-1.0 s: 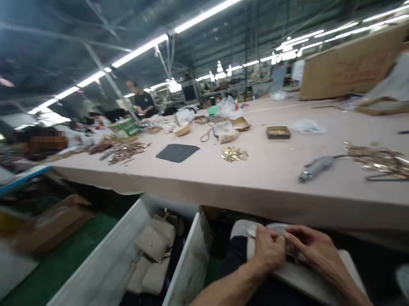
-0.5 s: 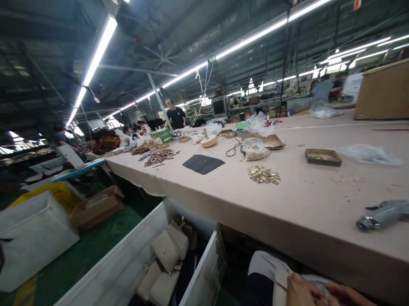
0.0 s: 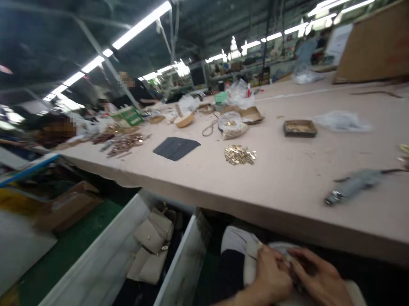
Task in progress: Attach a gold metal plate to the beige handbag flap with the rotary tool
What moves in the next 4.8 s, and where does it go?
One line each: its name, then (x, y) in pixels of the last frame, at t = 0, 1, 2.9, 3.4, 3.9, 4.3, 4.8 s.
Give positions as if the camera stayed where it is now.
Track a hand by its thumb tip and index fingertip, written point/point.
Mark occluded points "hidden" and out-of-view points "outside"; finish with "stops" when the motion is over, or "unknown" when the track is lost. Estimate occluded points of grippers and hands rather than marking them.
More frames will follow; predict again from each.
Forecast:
beige handbag: (288, 279) (296, 269) hidden hidden hidden (284, 265) (293, 271)
gold metal plate: hidden hidden hidden hidden (245, 162) (247, 159) (300, 213)
left hand: (290, 264)/(292, 265) (289, 247)/(291, 258) unknown
right hand: (293, 257)/(288, 253) (295, 246)/(292, 242) (254, 170)/(253, 164) (248, 164)/(247, 161) (248, 167)/(246, 167) (250, 169)/(246, 165) (298, 219)/(293, 209)

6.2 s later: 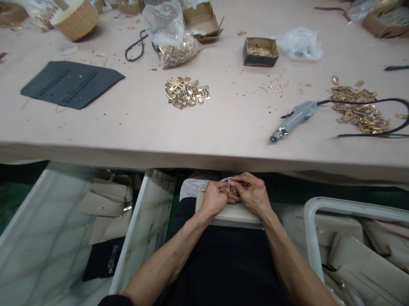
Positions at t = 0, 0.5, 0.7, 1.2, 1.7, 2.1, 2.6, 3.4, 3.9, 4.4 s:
beige handbag: (231, 209) (234, 211) (235, 219) (227, 183) (225, 179) (226, 174) (225, 168) (225, 164) (221, 162) (222, 164)
gold metal plate: (229, 184) (231, 187) (232, 183) (228, 143) (227, 144) (227, 141) (227, 137) (226, 132) stops
left hand: (232, 192)/(239, 189) (237, 191)/(239, 195) (237, 187)/(233, 187) (227, 148)/(227, 146) (228, 146)/(234, 151) (228, 155)/(235, 143) (228, 154)/(235, 139) (226, 151)/(233, 134) stops
right hand: (233, 183)/(231, 182) (232, 184)/(231, 183) (233, 184)/(230, 185) (227, 136)/(227, 138) (227, 137)/(224, 138) (228, 136)/(227, 136) (229, 133)/(228, 135) (233, 130)/(228, 133) stops

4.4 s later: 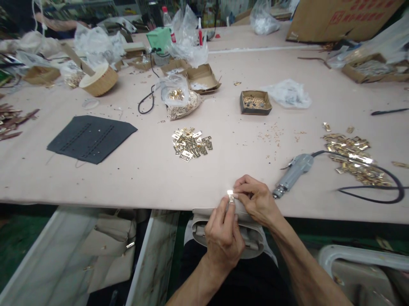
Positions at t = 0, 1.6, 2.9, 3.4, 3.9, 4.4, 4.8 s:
gray corded rotary tool: (294, 174) (345, 151) (344, 153) (347, 153) (330, 159) (283, 171) (271, 170)
right hand: (237, 192)/(235, 198) (349, 131)/(349, 138) (345, 136)/(348, 140) (348, 135)/(350, 140) (317, 145)/(321, 150) (258, 164)/(261, 169) (239, 169)/(243, 174)

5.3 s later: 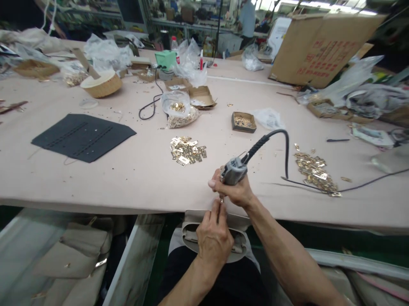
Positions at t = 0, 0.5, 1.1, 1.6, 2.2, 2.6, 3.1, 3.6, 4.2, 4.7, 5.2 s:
beige handbag: (215, 235) (220, 236) (223, 226) (225, 223) (225, 222) (225, 222) (226, 224) (221, 231) (217, 236) stops
gray corded rotary tool: (232, 173) (291, 161) (297, 159) (294, 160) (293, 159) (293, 160) (293, 159) (303, 157) (279, 185) (269, 187) (264, 189)
left hand: (220, 221)/(223, 204) (218, 218)/(227, 205) (219, 215)/(229, 202) (222, 212)/(233, 201) (222, 212)/(232, 200) (222, 212)/(232, 200) (222, 213)/(233, 200) (222, 218)/(229, 206) (221, 220)/(227, 209) stops
right hand: (208, 184)/(216, 187) (284, 155)/(280, 159) (298, 148)/(301, 151) (293, 149)/(296, 151) (292, 148)/(295, 151) (293, 148)/(295, 151) (292, 148)/(295, 151) (301, 148)/(303, 151) (270, 175)/(272, 176) (256, 179)/(259, 182) (247, 183)/(250, 187)

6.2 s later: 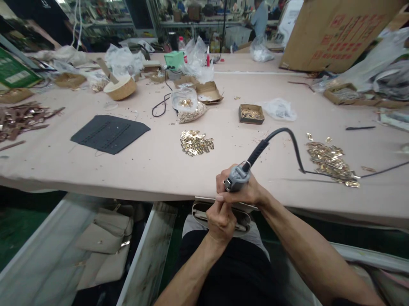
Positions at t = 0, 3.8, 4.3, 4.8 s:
beige handbag: (224, 216) outside (85, 287) (85, 287)
left hand: (226, 203)/(233, 200) (221, 293)/(232, 268) (129, 285)/(151, 272) (158, 269)/(164, 273)

